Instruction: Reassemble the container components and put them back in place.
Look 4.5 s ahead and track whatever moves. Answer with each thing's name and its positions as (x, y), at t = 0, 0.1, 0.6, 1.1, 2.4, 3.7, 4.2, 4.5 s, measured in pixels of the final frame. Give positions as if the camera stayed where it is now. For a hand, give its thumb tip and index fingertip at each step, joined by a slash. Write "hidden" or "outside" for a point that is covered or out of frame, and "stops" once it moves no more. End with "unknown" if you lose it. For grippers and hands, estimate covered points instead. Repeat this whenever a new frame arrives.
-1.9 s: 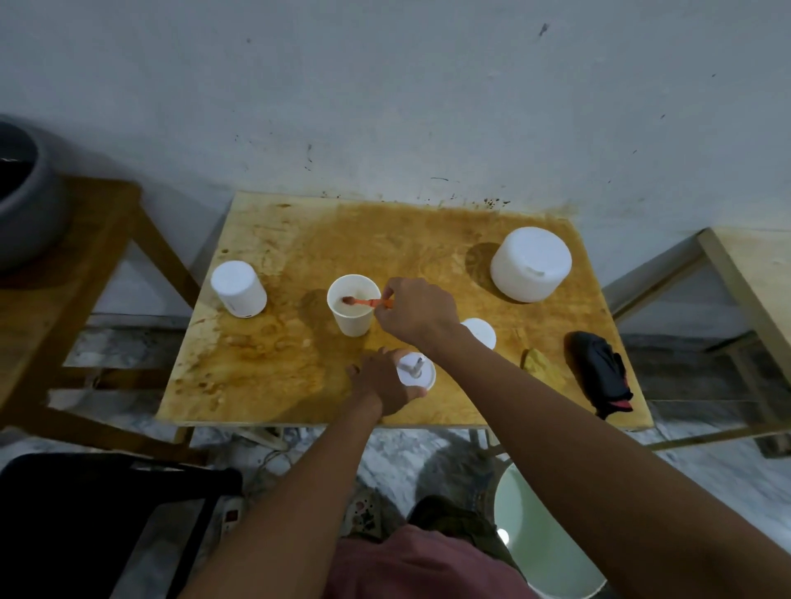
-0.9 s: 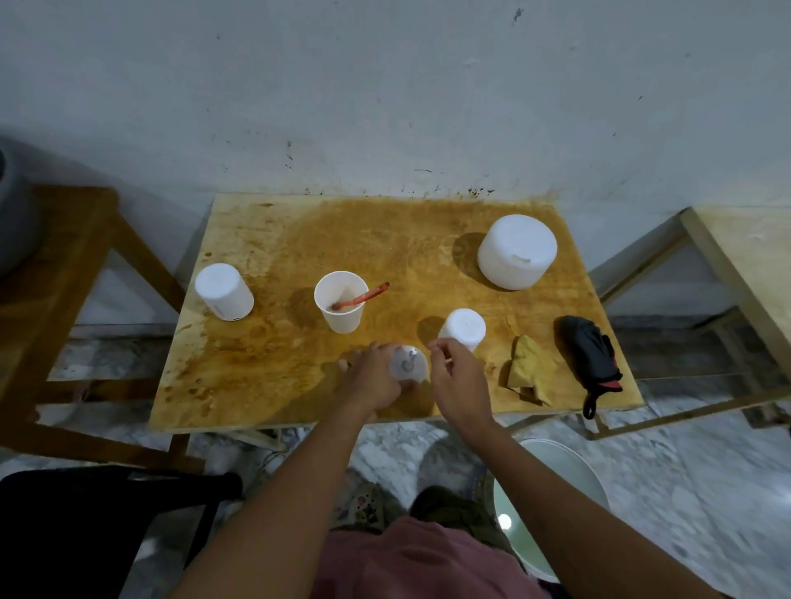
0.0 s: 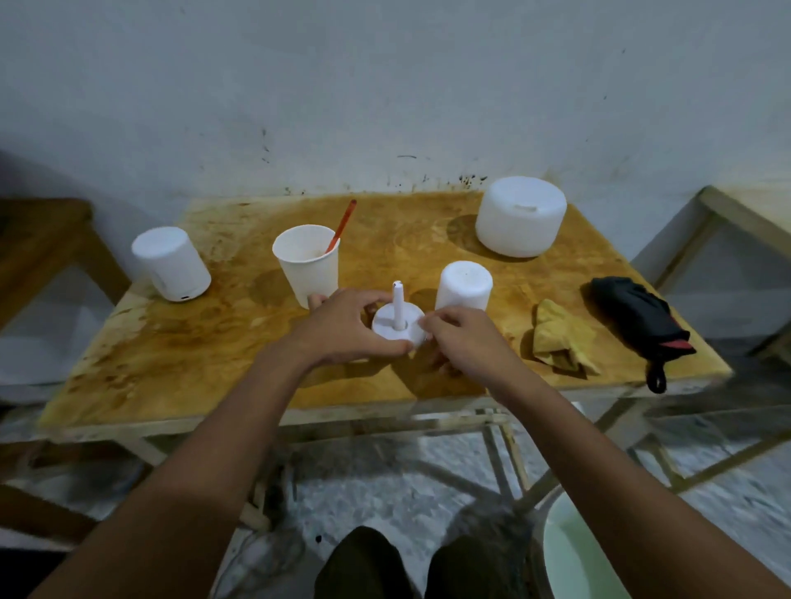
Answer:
white round base with stem: (399, 324) (406, 328) (551, 466) (671, 569) (639, 555) (658, 561) (649, 546) (646, 514)
left hand: (416, 340)/(403, 302) (421, 348)/(409, 303) (584, 521)/(548, 434) outside/(668, 536) (545, 536)/(554, 521) (552, 540)/(553, 522) (662, 585)/(642, 518) (670, 562)/(640, 487)
right hand: (423, 315)/(417, 325) (430, 323)/(423, 331) (585, 470)/(553, 465) (693, 576)/(676, 570) (645, 575)/(654, 552) (667, 571)/(664, 553) (667, 550)/(659, 549) (667, 514)/(652, 511)

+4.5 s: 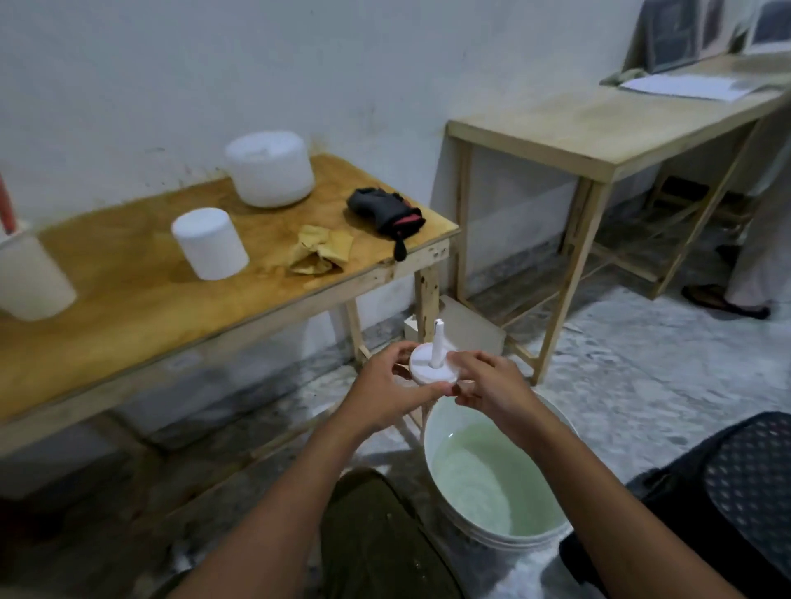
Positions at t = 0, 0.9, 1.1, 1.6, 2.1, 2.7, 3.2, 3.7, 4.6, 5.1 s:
white round base with stem: (435, 363) (207, 268) (189, 270) (143, 311) (136, 314) (143, 314) (137, 316) (134, 319) (110, 326) (107, 329)
yellow cloth: (320, 249) (307, 235) (309, 243) (189, 267) (191, 302) (180, 310) (166, 312) (168, 312) (158, 317) (151, 323)
left hand: (452, 387)/(427, 345) (236, 282)/(196, 244) (216, 282)/(184, 249) (151, 316)/(138, 294) (140, 318)/(140, 291) (155, 323)/(127, 292) (146, 327)/(117, 303) (147, 333)/(127, 297) (131, 331)/(83, 321) (132, 331)/(86, 325)
right hand: (449, 355)/(444, 360) (275, 239)/(304, 214) (297, 246)/(312, 236) (178, 272)/(160, 254) (161, 293)/(150, 295) (143, 307)/(147, 317) (129, 304)/(136, 323) (131, 301)/(129, 313) (121, 305)/(117, 320) (112, 312)/(112, 329)

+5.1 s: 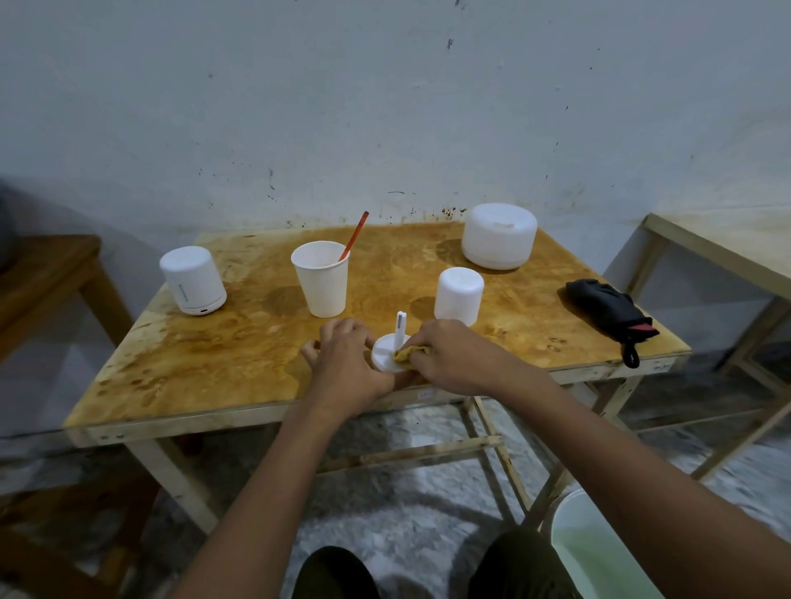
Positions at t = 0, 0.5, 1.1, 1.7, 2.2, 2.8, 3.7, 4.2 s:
white round base with stem: (393, 353) (393, 357) (389, 359) (386, 346) (394, 337) (397, 351) stops
yellow cloth: (408, 353) (408, 354) (404, 356) (379, 359) (376, 354) (422, 336) (417, 327) (416, 318)
left hand: (412, 362)/(377, 344) (406, 372)/(386, 336) (410, 379)/(387, 336) (379, 363)/(373, 347) (389, 359)/(382, 339) (407, 363)/(379, 335) (391, 357)/(387, 328) (388, 360)/(389, 327)
right hand: (414, 348)/(399, 356) (414, 347)/(404, 357) (408, 351)/(400, 364) (395, 365)/(375, 368) (387, 345)/(373, 340) (442, 333)/(421, 343) (416, 333)/(403, 315) (421, 324)/(408, 308)

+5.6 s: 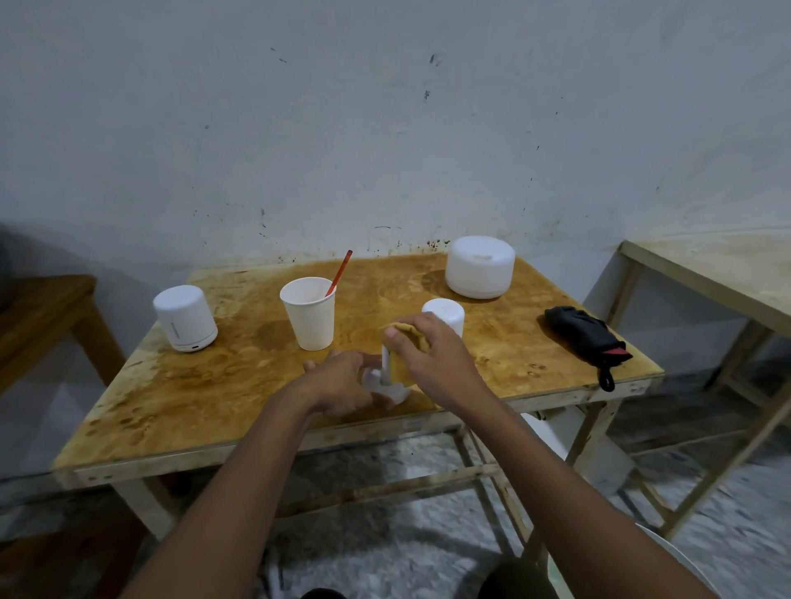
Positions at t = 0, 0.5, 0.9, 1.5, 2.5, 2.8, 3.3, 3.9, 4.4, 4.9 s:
yellow cloth: (403, 347) (407, 329) (405, 331) (406, 331) (407, 344) (408, 367) (411, 361) (414, 347) (416, 348) (418, 358)
left hand: (396, 396)/(388, 360) (386, 400)/(390, 366) (409, 390)/(385, 351) (401, 395)/(390, 359) (411, 396)/(396, 365) (415, 396)/(405, 364) (403, 395)/(391, 359) (401, 398)/(395, 361) (396, 403)/(397, 366) (420, 392)/(403, 362)
right hand: (390, 326)/(386, 325) (397, 323)/(390, 323) (400, 325)/(390, 327) (405, 322)/(394, 326) (403, 335)/(393, 339) (406, 357)/(396, 356) (407, 345)/(397, 341) (412, 349)/(403, 340) (413, 337)/(401, 331) (416, 345)/(404, 340)

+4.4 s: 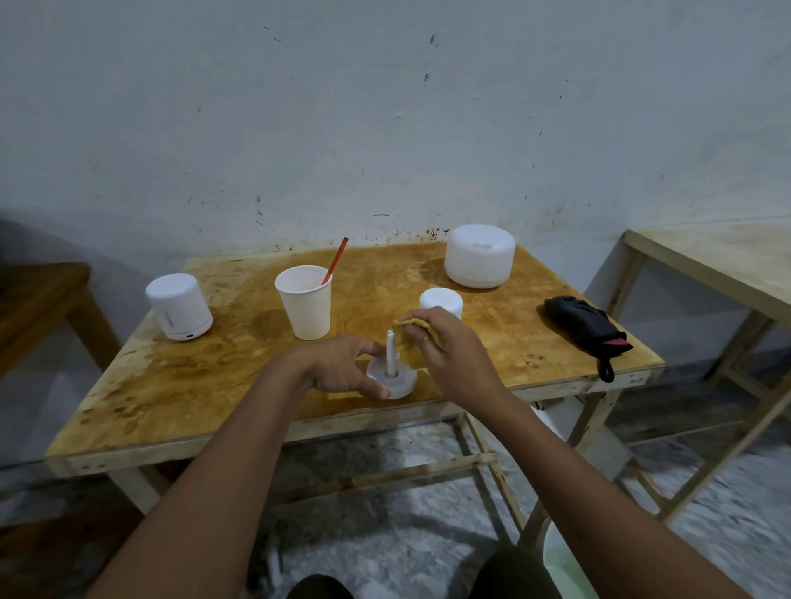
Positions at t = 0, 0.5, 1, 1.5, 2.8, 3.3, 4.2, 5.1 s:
white round base with stem: (392, 375) (393, 373) (393, 368) (393, 350) (390, 361) (389, 364) (394, 367) (432, 308)
white cylindrical container cover: (441, 306) (441, 306) (441, 306) (441, 306) (396, 327) (394, 330) (394, 333) (441, 278)
yellow cloth: (412, 338) (415, 348) (423, 367) (503, 322) (499, 337) stops
left hand: (392, 393)/(394, 356) (416, 382)/(399, 352) (412, 379)/(390, 343) (412, 354)/(381, 330) (397, 358)/(374, 335) (401, 359)/(380, 337) (403, 365)/(383, 344) (419, 356)/(389, 331)
right hand: (410, 327)/(398, 321) (413, 335)/(401, 329) (420, 360)/(408, 363) (497, 323)/(494, 303) (390, 335)/(405, 288) (387, 342)/(401, 291) (387, 346)/(399, 295) (429, 288)/(452, 253)

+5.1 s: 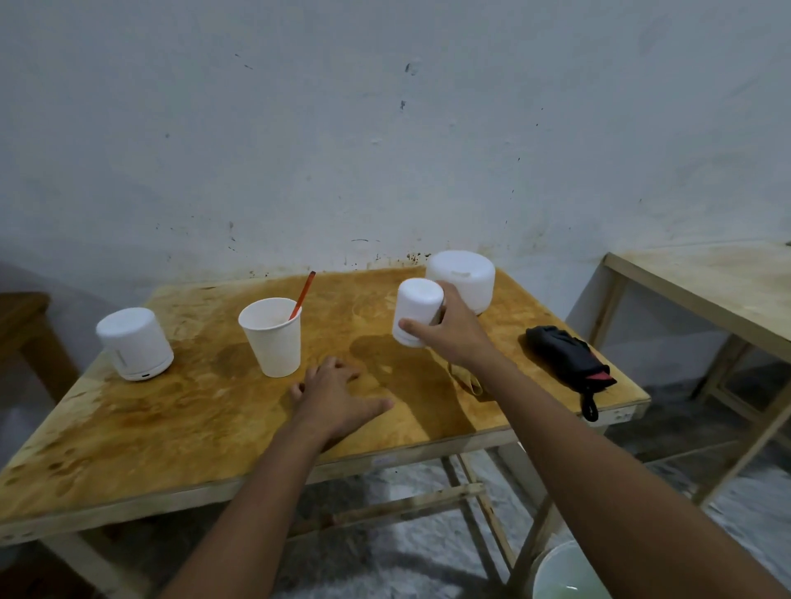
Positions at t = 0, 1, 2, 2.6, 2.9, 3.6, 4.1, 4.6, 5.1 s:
white round base with stem: (409, 340) (405, 325) (409, 323) (409, 323) (409, 323) (409, 323) (409, 323) hidden hidden
white cylindrical container cover: (417, 310) (411, 295) stops
white cylindrical container cover: (135, 342) (135, 342) (134, 335) (154, 345) (206, 371) (361, 361) (364, 363) (402, 308) (406, 345)
white round base with stem: (147, 372) (147, 372) hidden hidden hidden (360, 401) (361, 402) (366, 387) (366, 387)
left hand: (393, 394)/(363, 365) (388, 397)/(363, 364) (180, 350)/(104, 341) (192, 366)/(123, 341) (247, 399)/(177, 356) (374, 396)/(343, 345) (363, 405)/(344, 357) (387, 403)/(348, 360) (386, 403)/(350, 361)
right hand: (404, 321)/(428, 283) (394, 313)/(427, 289) (294, 391)/(323, 369) (295, 389)/(323, 369) (305, 363)/(325, 362) (341, 370)/(378, 325) (343, 372)/(376, 326) (394, 303)/(423, 274) (387, 344)/(420, 312)

